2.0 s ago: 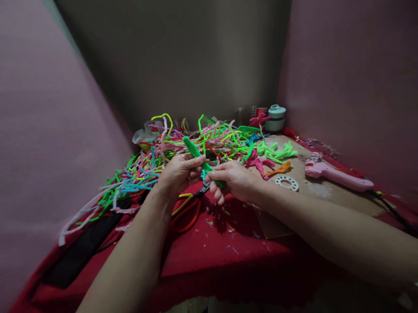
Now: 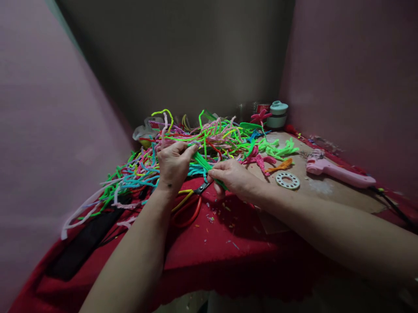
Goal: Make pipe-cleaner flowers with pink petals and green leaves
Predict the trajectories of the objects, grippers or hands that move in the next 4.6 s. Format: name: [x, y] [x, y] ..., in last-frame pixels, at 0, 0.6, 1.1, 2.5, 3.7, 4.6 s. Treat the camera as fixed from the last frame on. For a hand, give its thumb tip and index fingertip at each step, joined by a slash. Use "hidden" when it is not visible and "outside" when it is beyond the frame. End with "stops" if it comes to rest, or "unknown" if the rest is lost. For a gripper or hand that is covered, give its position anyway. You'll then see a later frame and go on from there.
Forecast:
dark green pipe-cleaner leaf: [204, 163] [208, 158] [208, 156] [204, 154] [214, 166] [209, 162]
left hand: [198, 148]/[190, 160] [215, 161]/[208, 167] [216, 159]/[213, 161] [216, 161]/[206, 164] [215, 171]/[220, 170] [205, 165]/[210, 168]
right hand: [210, 177]/[208, 184] [213, 172]/[211, 180] [213, 172]/[211, 180] [213, 170]/[212, 176] [217, 175]/[221, 177] [219, 158]/[219, 158]

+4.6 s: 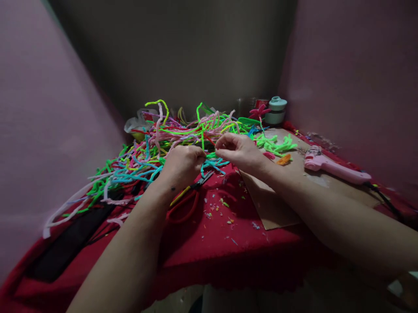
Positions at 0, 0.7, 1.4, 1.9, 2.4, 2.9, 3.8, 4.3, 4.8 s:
dark green pipe-cleaner leaf: [208, 156] [211, 161] [215, 147] [214, 156] [215, 158] [200, 135] [199, 141] [201, 147] [205, 153]
left hand: [203, 160]/[208, 162] [206, 164]/[210, 169] [207, 152]/[209, 153] [205, 164]/[209, 166] [208, 155]/[213, 158] [197, 137]/[196, 130] [212, 147]/[209, 154] [209, 147]/[205, 150] [210, 151]/[207, 156]
right hand: [217, 152]/[217, 152] [213, 162]/[216, 165] [212, 154]/[217, 159] [218, 157]/[216, 161] [218, 159]/[220, 160] [214, 147]/[216, 155] [207, 157]/[210, 167] [210, 163]/[217, 170] [206, 162]/[213, 170]

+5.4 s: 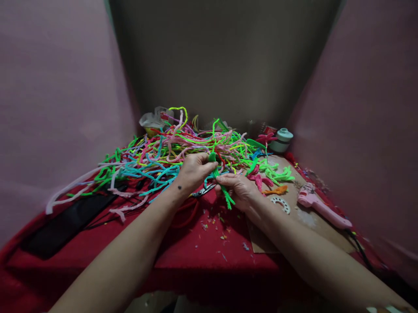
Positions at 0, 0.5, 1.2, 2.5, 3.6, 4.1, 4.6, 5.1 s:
dark green pipe-cleaner leaf: [217, 173] [219, 179] [220, 181] [227, 169] [232, 167] [236, 163] [230, 153] [258, 150]
left hand: [219, 165]/[214, 171] [218, 164]/[213, 170] [215, 162]/[211, 172] [235, 174]/[227, 189] [232, 178]/[227, 187] [227, 177]/[222, 185] [223, 168]/[218, 175] [250, 162]/[244, 170]
right hand: [215, 179]/[218, 178] [217, 175]/[218, 176] [214, 181]/[216, 186] [229, 164]/[226, 162] [235, 156]/[232, 160] [234, 159]/[233, 161] [212, 180]/[218, 193] [199, 210]/[202, 214]

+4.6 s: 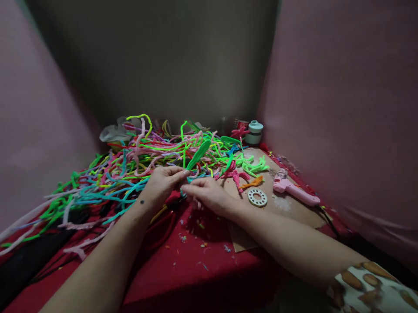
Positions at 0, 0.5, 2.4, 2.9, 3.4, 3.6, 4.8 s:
dark green pipe-cleaner leaf: [197, 156] [225, 149] [227, 162] stops
thin green wire stem: hidden hidden hidden hidden hidden [180, 175] [197, 171]
left hand: [193, 174]/[190, 182] [222, 161]/[217, 171] [161, 193]/[165, 198] [166, 192]/[168, 194] [167, 193]/[171, 197] [172, 184]/[176, 187] [200, 178]/[201, 175]
right hand: [181, 189]/[191, 202] [173, 225]/[179, 228] unknown

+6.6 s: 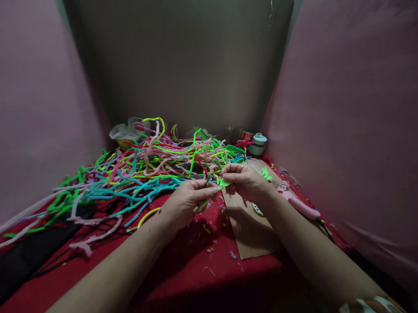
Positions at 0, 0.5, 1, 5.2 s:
light green pipe-cleaner leaf: [218, 187] [220, 180] [223, 168] [152, 144]
thin green wire stem: [201, 196] [199, 191] [205, 181] [130, 177]
pink hot glue gun: [296, 202] [287, 195] [288, 197] [248, 163]
left hand: [221, 192]/[218, 193] [217, 187]/[213, 188] [222, 175]/[217, 173] [161, 160]/[159, 159]
right hand: [224, 177]/[225, 176] [284, 190]/[281, 183] [291, 203]/[288, 198] [239, 169]/[239, 173]

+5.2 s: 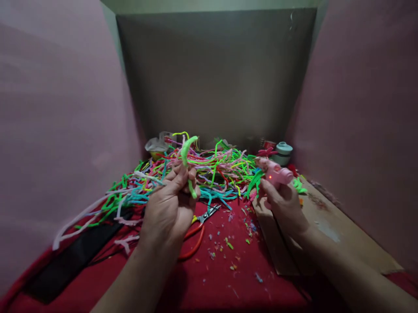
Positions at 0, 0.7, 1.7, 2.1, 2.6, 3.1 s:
light green pipe-cleaner leaf: [185, 156] [214, 189] [210, 190] [213, 191] stops
thin green wire stem: [168, 185] [222, 234] [222, 238] [222, 236] stops
pink hot glue gun: [275, 175] [260, 195] [262, 192] [262, 192] [256, 194] [255, 194]
left hand: [192, 171]/[190, 169] [215, 201]/[216, 200] [212, 203]/[211, 203] [215, 204]/[213, 204] stops
right hand: [264, 180]/[264, 184] [239, 208]/[243, 203] [242, 209]/[243, 204] [241, 207]/[242, 204] [236, 214]/[238, 208] [238, 212]/[236, 200]

